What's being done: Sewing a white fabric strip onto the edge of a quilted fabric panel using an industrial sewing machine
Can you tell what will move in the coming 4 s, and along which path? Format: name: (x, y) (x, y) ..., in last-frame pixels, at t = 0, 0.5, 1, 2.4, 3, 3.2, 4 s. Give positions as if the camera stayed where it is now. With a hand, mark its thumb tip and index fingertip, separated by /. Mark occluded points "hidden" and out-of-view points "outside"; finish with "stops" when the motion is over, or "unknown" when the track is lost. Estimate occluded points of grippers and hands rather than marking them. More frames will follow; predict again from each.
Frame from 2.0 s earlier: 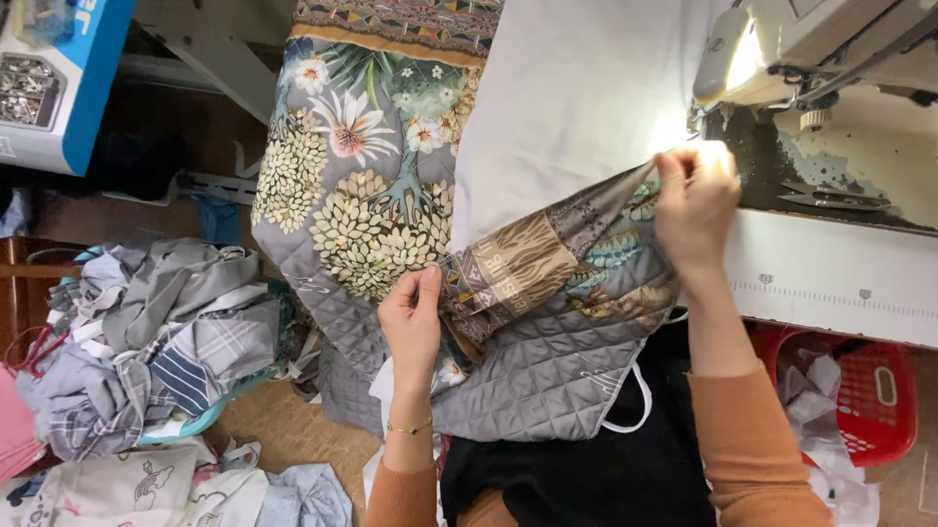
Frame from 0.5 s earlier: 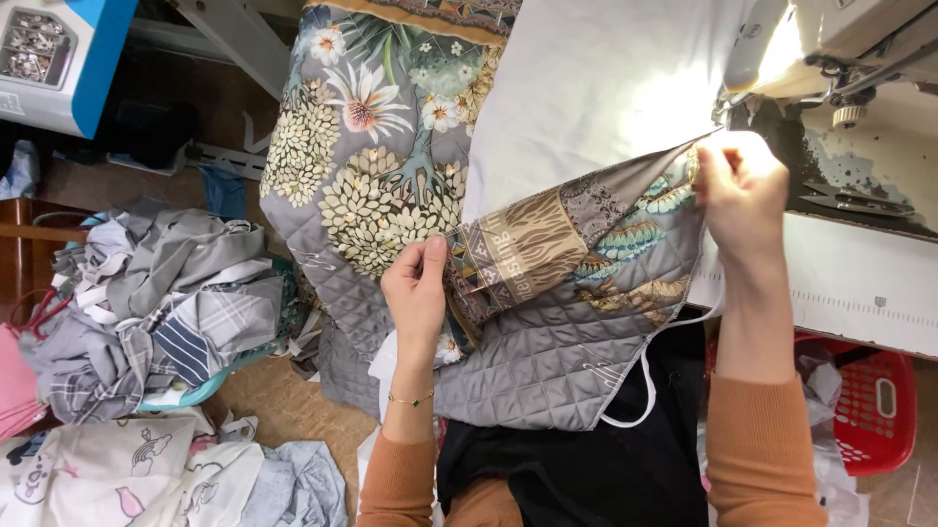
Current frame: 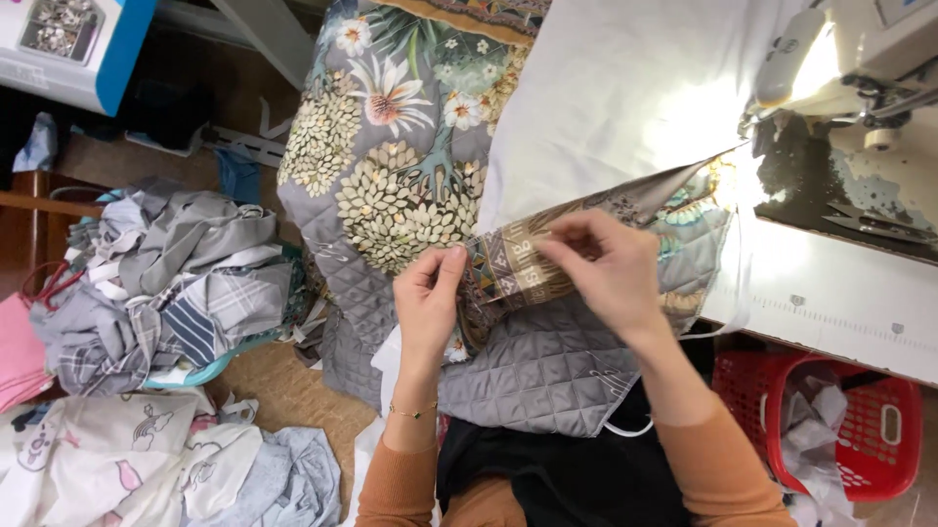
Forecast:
grey quilted floral fabric panel: (432, 227) (432, 215) (431, 217) (427, 249) (414, 265) (435, 252) (441, 230)
wide white fabric strip: (608, 102) (607, 93) (603, 95) (591, 135) (583, 163) (595, 146) (615, 148)
narrow white zipper tape: (725, 325) (725, 325) (725, 325) (725, 325) (725, 325) (725, 325) (657, 374)
left hand: (458, 245)/(469, 264) (453, 238)/(451, 249) (433, 266)/(424, 237) (419, 328)/(442, 310) (404, 368)/(411, 297) (406, 327)/(407, 282) (637, 448)/(659, 437)
right hand: (532, 247)/(546, 231) (555, 193)/(557, 202) (474, 234)/(490, 235) (481, 303)/(479, 308) (537, 338)/(532, 347) (749, 390)/(745, 393) (649, 367)/(636, 353)

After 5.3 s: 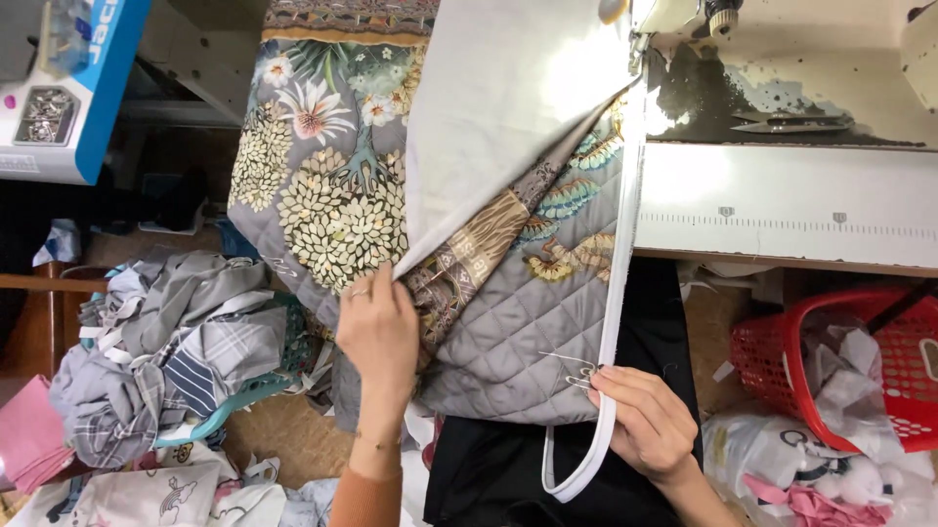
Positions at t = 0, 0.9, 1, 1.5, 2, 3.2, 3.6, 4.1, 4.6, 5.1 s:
grey quilted floral fabric panel: (388, 227) (391, 193) (391, 196) (370, 90) (378, 91) (366, 156) (407, 114) (391, 82) (368, 156) (356, 208)
wide white fabric strip: (498, 117) (536, 171) (536, 174) (549, 177) (542, 183) (520, 225) (514, 139) stops
narrow white zipper tape: (616, 300) (600, 412) (603, 407) (647, 376) (654, 273) (551, 340) (635, 165) (619, 152) (640, 209) (605, 308)
left hand: (389, 275)/(386, 264) (605, 387)/(598, 374) (593, 306)/(566, 318) (634, 51)/outside outside outside (290, 115)/(258, 130) outside (247, 78)/(238, 109) (608, 343)/(568, 371)
right hand: (591, 396)/(594, 392) (604, 388)/(600, 370) (603, 375)/(600, 365) (639, 361)/(621, 360) (632, 280)/(626, 283) (581, 292)/(558, 279) (609, 212)/(602, 229) (592, 223)/(560, 251) (620, 397)/(576, 373) (577, 491)/(557, 470)

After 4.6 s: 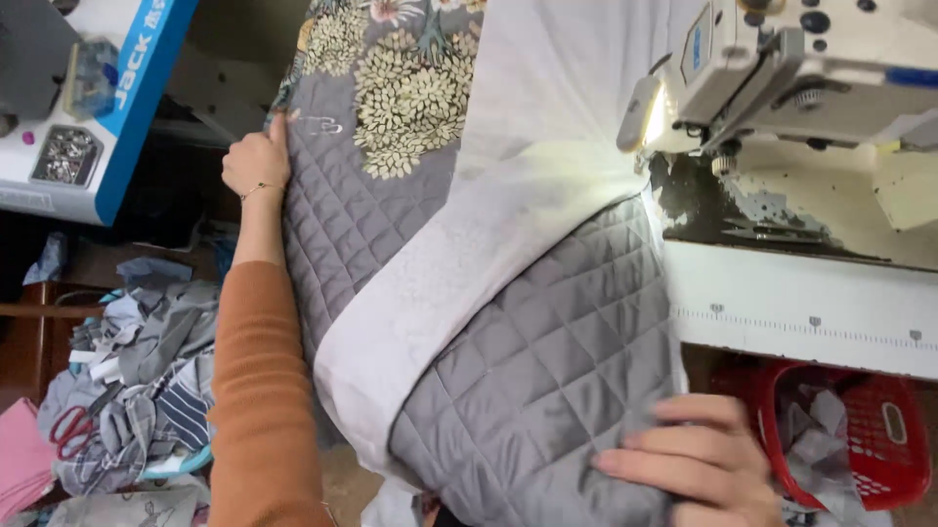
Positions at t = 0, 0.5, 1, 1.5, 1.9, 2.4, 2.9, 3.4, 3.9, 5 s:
grey quilted floral fabric panel: (403, 220) (394, 275) (402, 263) (412, 268) (405, 262) (423, 331) (404, 303) (415, 280) (417, 267) (412, 270)
wide white fabric strip: (528, 176) (528, 176) (528, 176) (528, 176) (523, 172) (533, 152) (536, 155) (539, 147) (556, 151) (559, 156)
narrow white zipper tape: (671, 322) (632, 398) (614, 402) (617, 412) (608, 401) (599, 398) (601, 397) (583, 358) stops
left hand: (277, 121)/(263, 147) (624, 418)/(585, 439) (589, 521)/outside (468, 425)/(464, 398) (315, 361)/(332, 350) (351, 327)/(358, 310) (376, 372)/(367, 406) (370, 352)/(383, 373) (379, 339)/(387, 365) (364, 351)/(366, 349)
right hand: (657, 504)/(607, 464) outside (575, 458)/(591, 481) (584, 507)/(579, 492) (587, 508)/(580, 493) (578, 504)/(574, 491) (582, 504)/(577, 486) (602, 405)/(593, 408) (537, 231)/(553, 242) (549, 224)/(563, 232)

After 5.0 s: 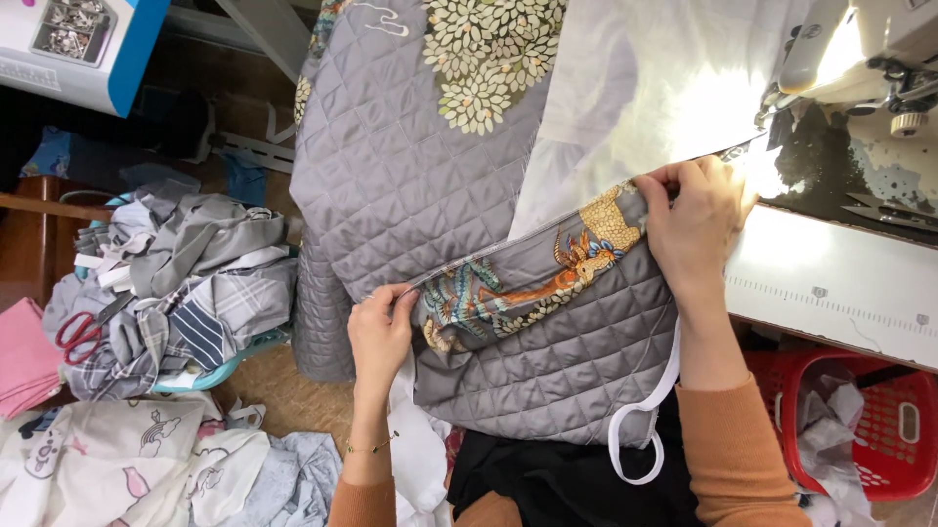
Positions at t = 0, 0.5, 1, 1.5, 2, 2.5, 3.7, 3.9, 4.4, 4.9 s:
grey quilted floral fabric panel: (476, 212) (486, 209) (463, 221) (444, 242) (444, 252) (448, 255) (460, 239) (471, 240) (488, 214) (499, 214)
wide white fabric strip: (630, 102) (640, 95) (624, 110) (589, 140) (597, 146) (604, 140) (608, 130) (616, 126) (637, 112) (637, 112)
narrow white zipper tape: (667, 378) (667, 378) (667, 378) (667, 378) (667, 378) (667, 378) (667, 378) (667, 378) (686, 370) (714, 388)
left hand: (411, 295)/(413, 292) (394, 299)/(401, 296) (384, 320)/(391, 325) (390, 345)/(402, 358) (391, 351)/(401, 365) (395, 358)/(404, 373) (374, 322)/(379, 328) (463, 321)/(464, 304) (671, 389)/(644, 369) (639, 491)/(647, 514)
right hand: (644, 176)/(658, 189) (779, 162)/(772, 180) (564, 248)/(572, 256) (471, 302)/(474, 308) (483, 308)/(482, 311) (498, 296)/(503, 296) (652, 396)/(627, 402) (795, 403)/(792, 401) (699, 392)/(719, 366) (649, 427)/(630, 402)

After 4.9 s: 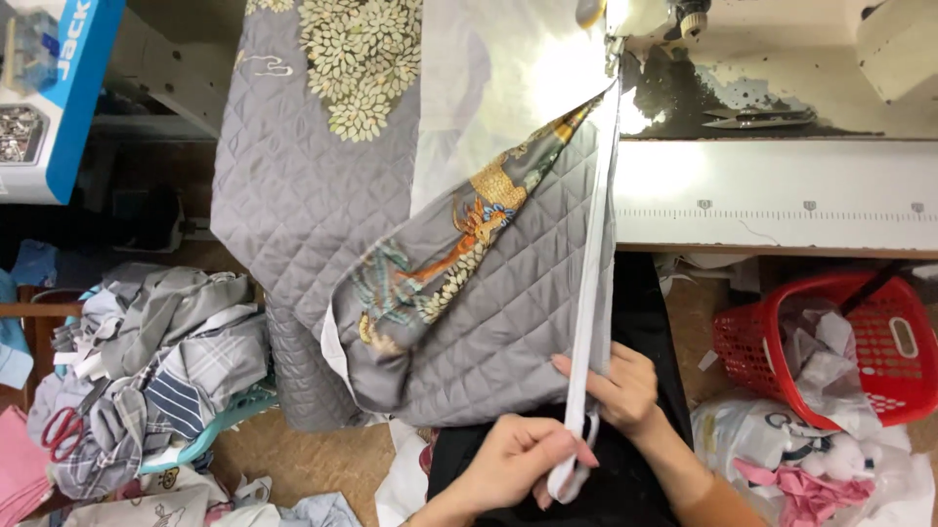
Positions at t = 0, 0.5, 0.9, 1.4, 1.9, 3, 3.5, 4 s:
grey quilted floral fabric panel: (396, 205) (396, 207) (387, 214) (363, 207) (367, 207) (347, 122) (336, 39) (343, 28)
wide white fabric strip: (498, 81) (498, 81) (491, 85) (510, 202) (512, 191) (524, 175) (519, 88) (527, 59)
narrow white zipper tape: (589, 300) (603, 301) (598, 286) (585, 450) (570, 425) (587, 349) (619, 207) (608, 144)
left hand: (575, 433)/(591, 456) (589, 442)/(595, 468) (372, 283)/(363, 285) (573, 395)/(562, 402) (574, 329)/(546, 327) outside unknown
right hand: (583, 373)/(562, 355) (592, 405)/(581, 390) (583, 411)/(574, 397) (601, 424)/(591, 410) (567, 392)/(567, 388) (582, 341)/(582, 339) (599, 190)/(581, 203) (607, 139)/(585, 114)

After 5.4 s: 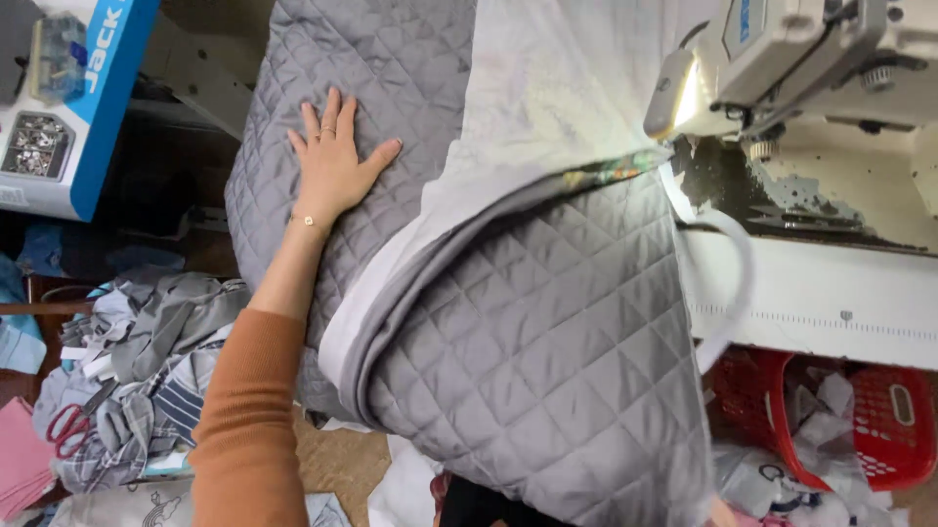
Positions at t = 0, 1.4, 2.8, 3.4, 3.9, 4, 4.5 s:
grey quilted floral fabric panel: (469, 285) (411, 291) (383, 290) (384, 296) (381, 307) (381, 310) (387, 304)
wide white fabric strip: (542, 117) (542, 117) (542, 281) (513, 245) stops
narrow white zipper tape: (740, 278) (647, 394) (632, 473) (623, 422) stops
left hand: (397, 144)/(352, 101) outside (587, 494)/(598, 472) (490, 448)/(505, 441) (489, 446)/(507, 451) (490, 446)/(508, 445) (489, 450)/(507, 458)

